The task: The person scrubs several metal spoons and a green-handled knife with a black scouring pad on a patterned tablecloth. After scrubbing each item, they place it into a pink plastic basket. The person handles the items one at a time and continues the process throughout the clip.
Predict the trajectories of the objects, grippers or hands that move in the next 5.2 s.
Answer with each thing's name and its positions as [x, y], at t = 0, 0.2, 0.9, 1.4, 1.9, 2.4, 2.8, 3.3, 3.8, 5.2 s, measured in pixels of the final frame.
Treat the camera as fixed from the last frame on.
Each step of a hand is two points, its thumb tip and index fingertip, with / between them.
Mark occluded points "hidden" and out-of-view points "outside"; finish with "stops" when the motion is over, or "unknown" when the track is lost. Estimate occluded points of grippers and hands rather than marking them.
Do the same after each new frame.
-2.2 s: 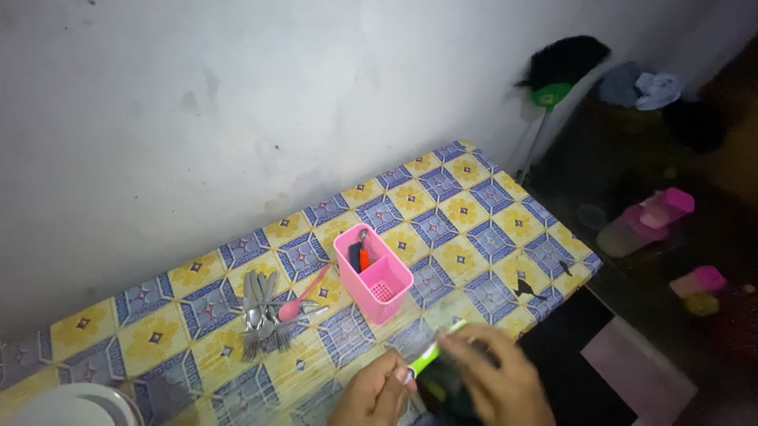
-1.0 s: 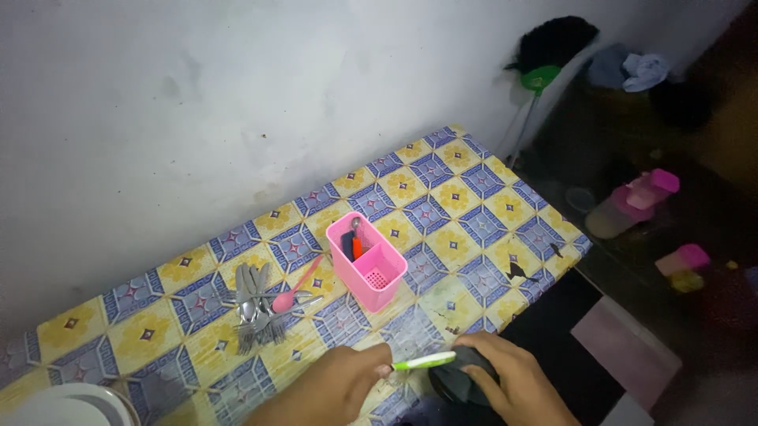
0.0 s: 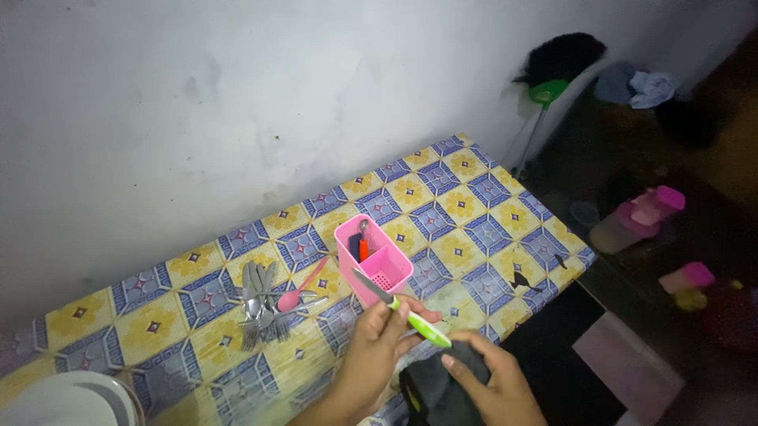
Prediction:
green-handled knife: [400, 309] [398, 300] [428, 357] [420, 349] [408, 344] [414, 356] [415, 346] [412, 351] [404, 363] [409, 385]
black scouring pad: [444, 382] [474, 371] [439, 362] [441, 373] [441, 379] [428, 383] [425, 384] [427, 380] [420, 384] [421, 404]
left hand: [403, 310]/[420, 311] [404, 307]/[420, 317] [431, 380]/[427, 398] [419, 369]/[421, 387] [406, 361]/[406, 383] [409, 379]/[411, 392] [410, 369]/[411, 385] [411, 369]/[409, 387] [400, 384]/[400, 401] [409, 403]/[406, 420]
right hand: [448, 367]/[444, 348] [486, 350]/[496, 334] [436, 358]/[455, 339] [444, 368]/[440, 337] [449, 373]/[452, 345] [433, 353]/[433, 336] [430, 363]/[430, 341] [431, 362]/[428, 339] [424, 356]/[421, 339] [426, 397]/[419, 375]

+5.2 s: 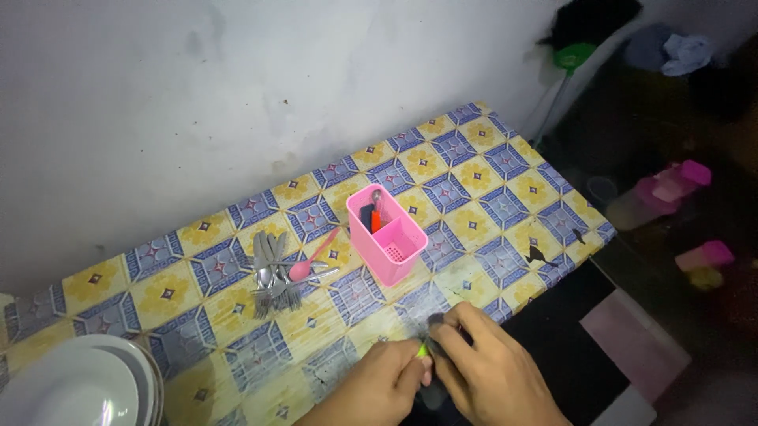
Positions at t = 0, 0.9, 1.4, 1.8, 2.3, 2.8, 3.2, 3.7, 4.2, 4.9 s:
green-handled knife: [423, 349] [419, 352] [412, 350] [412, 360] [408, 339] [412, 350] [410, 347] [412, 350] [409, 353] [405, 322]
black scouring pad: [436, 367] [435, 384] [457, 376] [422, 377] [416, 345] [420, 379] [422, 366] [430, 372] [422, 376] [442, 359]
left hand: [422, 366]/[420, 382] [411, 373]/[411, 386] [404, 365]/[414, 352] [410, 376]/[412, 377] [406, 360]/[407, 350] [408, 369]/[408, 371] [402, 364]/[403, 368] [407, 369]/[410, 368] [405, 369]/[408, 368] [405, 341]/[406, 334]
right hand: [440, 360]/[434, 339] [447, 370]/[447, 349] [472, 357]/[474, 338] [427, 373]/[426, 348] [426, 359]/[429, 335] [429, 362]/[425, 342] [423, 352]/[422, 329] [434, 356]/[429, 342] [426, 366]/[418, 343] [463, 335]/[465, 313]

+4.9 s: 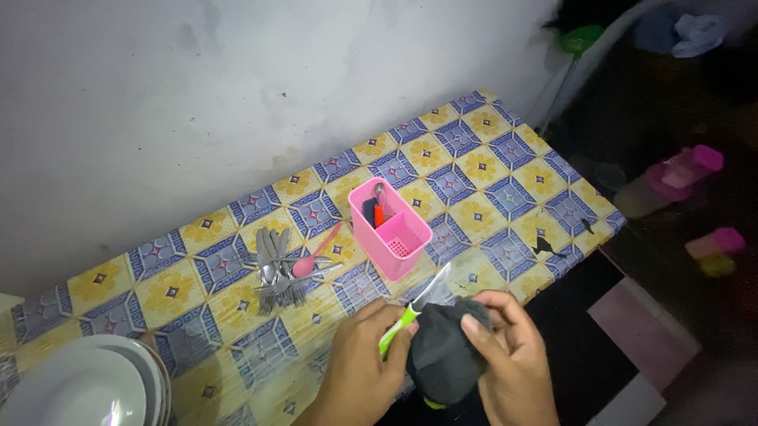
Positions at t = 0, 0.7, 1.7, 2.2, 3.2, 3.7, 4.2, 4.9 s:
green-handled knife: [410, 314] [415, 307] [434, 315] [431, 330] [448, 346] [422, 328] [431, 335] [436, 327]
black scouring pad: [448, 350] [433, 337] [448, 335] [473, 337] [461, 342] [476, 340] [443, 338] [443, 346]
left hand: [409, 333]/[410, 325] [416, 324]/[418, 313] [426, 334]/[427, 327] [426, 345]/[424, 347] [436, 355]/[435, 385] [412, 336]/[415, 367] [424, 346]/[421, 372] [431, 338]/[428, 367]
right hand: [469, 326]/[470, 304] [451, 320]/[450, 294] [463, 307]/[454, 299] [515, 293]/[505, 299] [484, 322]/[482, 311] [495, 313]/[491, 299] [451, 316]/[455, 286] [455, 320]/[456, 290]

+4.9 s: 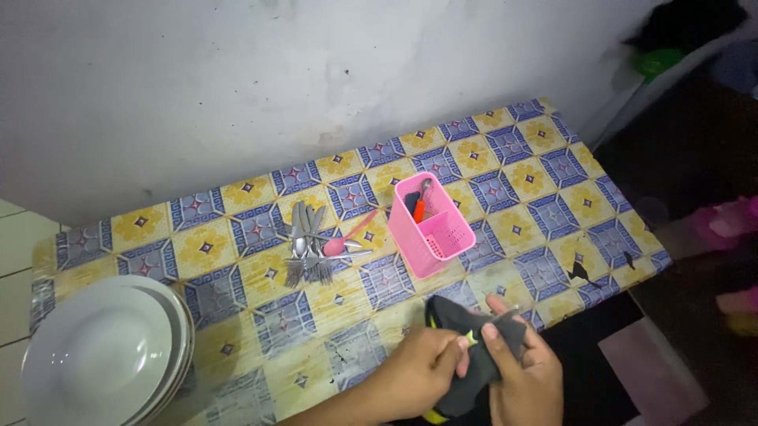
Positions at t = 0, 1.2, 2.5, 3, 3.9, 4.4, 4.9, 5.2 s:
green-handled knife: [469, 340] [455, 338] [458, 332] [459, 333] [435, 292] [468, 285] [538, 298] [542, 289]
black scouring pad: [469, 359] [480, 337] [481, 356] [516, 334] [459, 337] [515, 308] [536, 328] [530, 318]
left hand: [462, 349]/[455, 378] [449, 343]/[450, 372] [449, 340]/[448, 369] [449, 343]/[448, 374] [447, 298]/[478, 299] [464, 283]/[463, 276] [545, 302]/[549, 303] [539, 283]/[539, 291]
right hand: [487, 335]/[489, 304] [468, 343]/[476, 312] [482, 332]/[485, 303] [524, 303]/[533, 282] [443, 336]/[455, 307] [510, 300]/[511, 263] [530, 307]/[524, 289] [530, 306]/[529, 281]

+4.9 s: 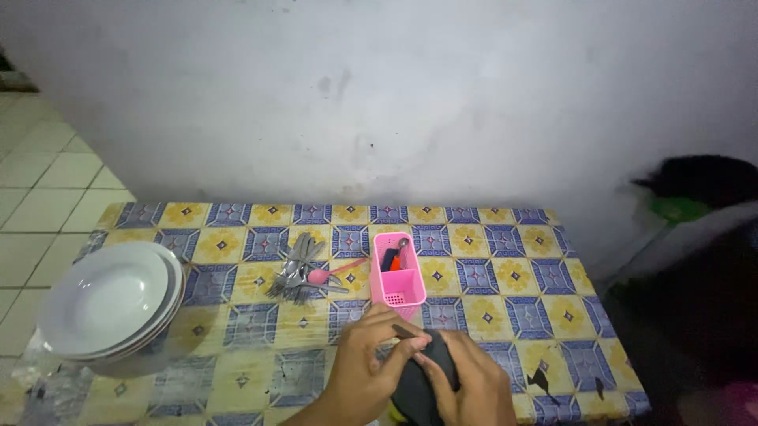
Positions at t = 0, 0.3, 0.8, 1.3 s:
green-handled knife: [415, 340] [420, 333] [426, 303] [389, 248]
black scouring pad: [424, 381] [442, 386] [425, 363] [434, 335]
left hand: [418, 344]/[423, 347] [418, 326]/[419, 334] [428, 315]/[432, 315] [387, 236]/[389, 242]
right hand: [425, 360]/[425, 342] [443, 373]/[453, 351] [426, 338]/[426, 318] [434, 316]/[436, 306]

